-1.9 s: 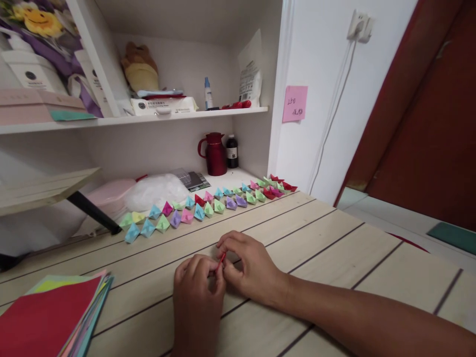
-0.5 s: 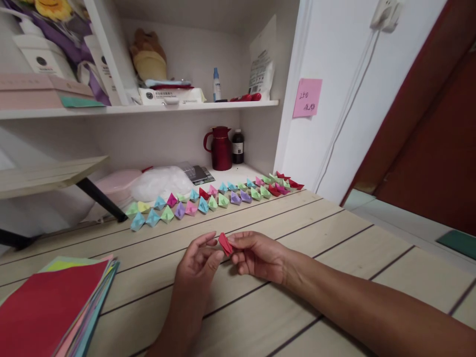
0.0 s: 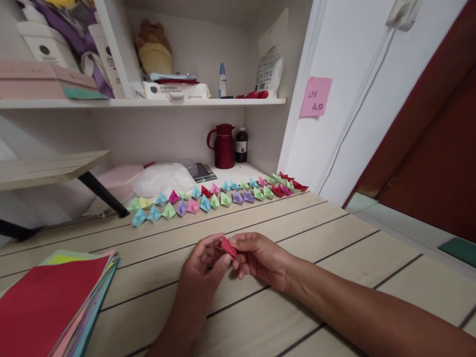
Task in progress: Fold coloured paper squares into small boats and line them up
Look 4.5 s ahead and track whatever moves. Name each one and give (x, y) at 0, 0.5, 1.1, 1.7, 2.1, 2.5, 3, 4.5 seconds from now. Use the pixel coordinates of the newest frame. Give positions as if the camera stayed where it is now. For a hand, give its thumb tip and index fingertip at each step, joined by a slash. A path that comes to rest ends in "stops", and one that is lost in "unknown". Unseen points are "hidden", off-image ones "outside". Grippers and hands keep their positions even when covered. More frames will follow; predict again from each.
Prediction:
red folded paper boat: (228, 248) (220, 253) (211, 252) (224, 260) (211, 255) (220, 256) (224, 249) (224, 257)
left hand: (230, 254)/(223, 237) (220, 257)/(219, 241) (208, 256)/(204, 236) (215, 261)/(221, 256) (204, 255)/(204, 249) (209, 259)/(213, 252) (214, 251)/(212, 242) (217, 260)/(220, 265)
right hand: (228, 242)/(229, 249) (222, 244)/(231, 259) (220, 261)/(220, 249) (230, 236)/(232, 234) (224, 252)/(216, 245) (227, 251)/(230, 246) (226, 247)/(231, 243) (229, 254)/(224, 259)

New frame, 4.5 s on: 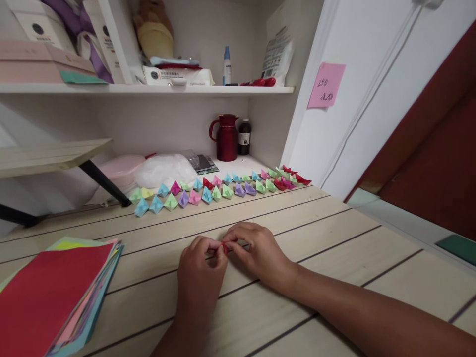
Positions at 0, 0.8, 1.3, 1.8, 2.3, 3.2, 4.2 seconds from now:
left hand: (218, 249)/(221, 255) (218, 249)/(222, 254) (223, 245)/(226, 242) (218, 246)/(222, 248) (222, 245)/(226, 249) (218, 248)/(223, 250) (218, 249)/(221, 249)

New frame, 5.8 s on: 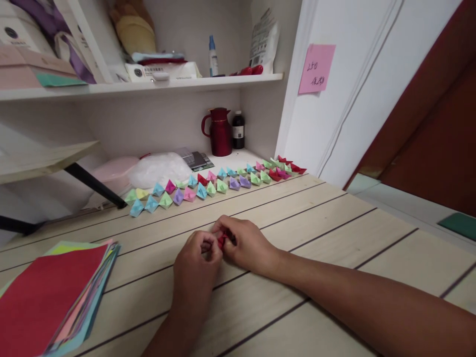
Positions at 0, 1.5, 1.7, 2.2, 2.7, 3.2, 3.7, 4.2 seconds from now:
right hand: (227, 241)/(216, 236) (227, 240)/(224, 238) stops

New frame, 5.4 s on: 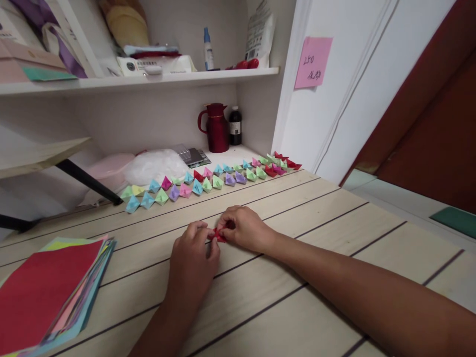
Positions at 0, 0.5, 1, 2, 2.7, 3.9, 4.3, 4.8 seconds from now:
right hand: (224, 231)/(220, 234) (229, 231)/(220, 230) (226, 234)/(220, 232) (228, 237)/(226, 236) (234, 232)/(230, 235) (224, 234)/(222, 235) (226, 229)/(223, 229) (222, 232)/(222, 234)

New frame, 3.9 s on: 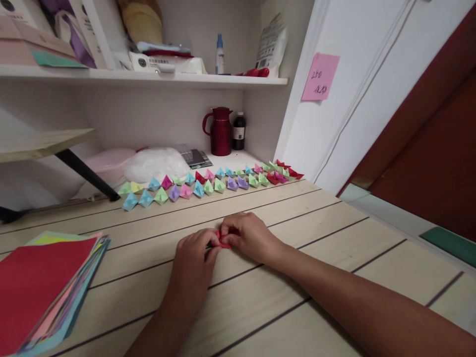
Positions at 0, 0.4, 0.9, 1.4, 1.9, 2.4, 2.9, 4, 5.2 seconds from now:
red folded paper boat: (222, 240) (220, 238) (222, 238) (222, 231) (223, 232) (215, 237) (212, 239) (212, 222) (212, 225)
left hand: (215, 247)/(218, 249) (215, 245)/(218, 240) (217, 242)/(220, 248) (210, 237)/(209, 244) (212, 238)/(208, 246) (205, 230)/(187, 212) (215, 239)/(214, 241) (210, 229)/(213, 235) (213, 232)/(214, 244)
right hand: (225, 240)/(224, 240) (227, 234)/(225, 235) (224, 238)/(224, 240) (218, 234)/(223, 237) (213, 243)/(215, 235) (216, 240)/(216, 222) (217, 239)/(208, 217) (219, 218)/(215, 240) (209, 236)/(210, 245)

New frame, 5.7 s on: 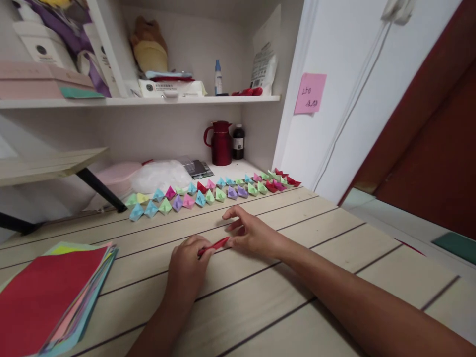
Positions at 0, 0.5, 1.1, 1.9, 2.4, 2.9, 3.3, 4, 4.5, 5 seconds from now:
red folded paper boat: (216, 245) (211, 247) (220, 242) (220, 243) (223, 244) (224, 249) (226, 246) (225, 249) (228, 252) (225, 244)
left hand: (211, 248)/(215, 252) (211, 251)/(215, 250) (211, 253)/(218, 248) (210, 250)/(213, 254) (208, 253)/(215, 256) (210, 256)/(217, 259) (211, 256)/(217, 261) (213, 257)/(219, 263) (216, 257)/(219, 261) (216, 257)/(218, 259)
right hand: (227, 247)/(226, 223) (227, 251)/(222, 247) (234, 241)/(230, 244) (232, 241)/(229, 244) (228, 244)/(223, 239) (229, 245)/(224, 246) (226, 251)/(223, 244) (230, 249)/(224, 249) (227, 247)/(225, 249) (235, 227)/(228, 221)

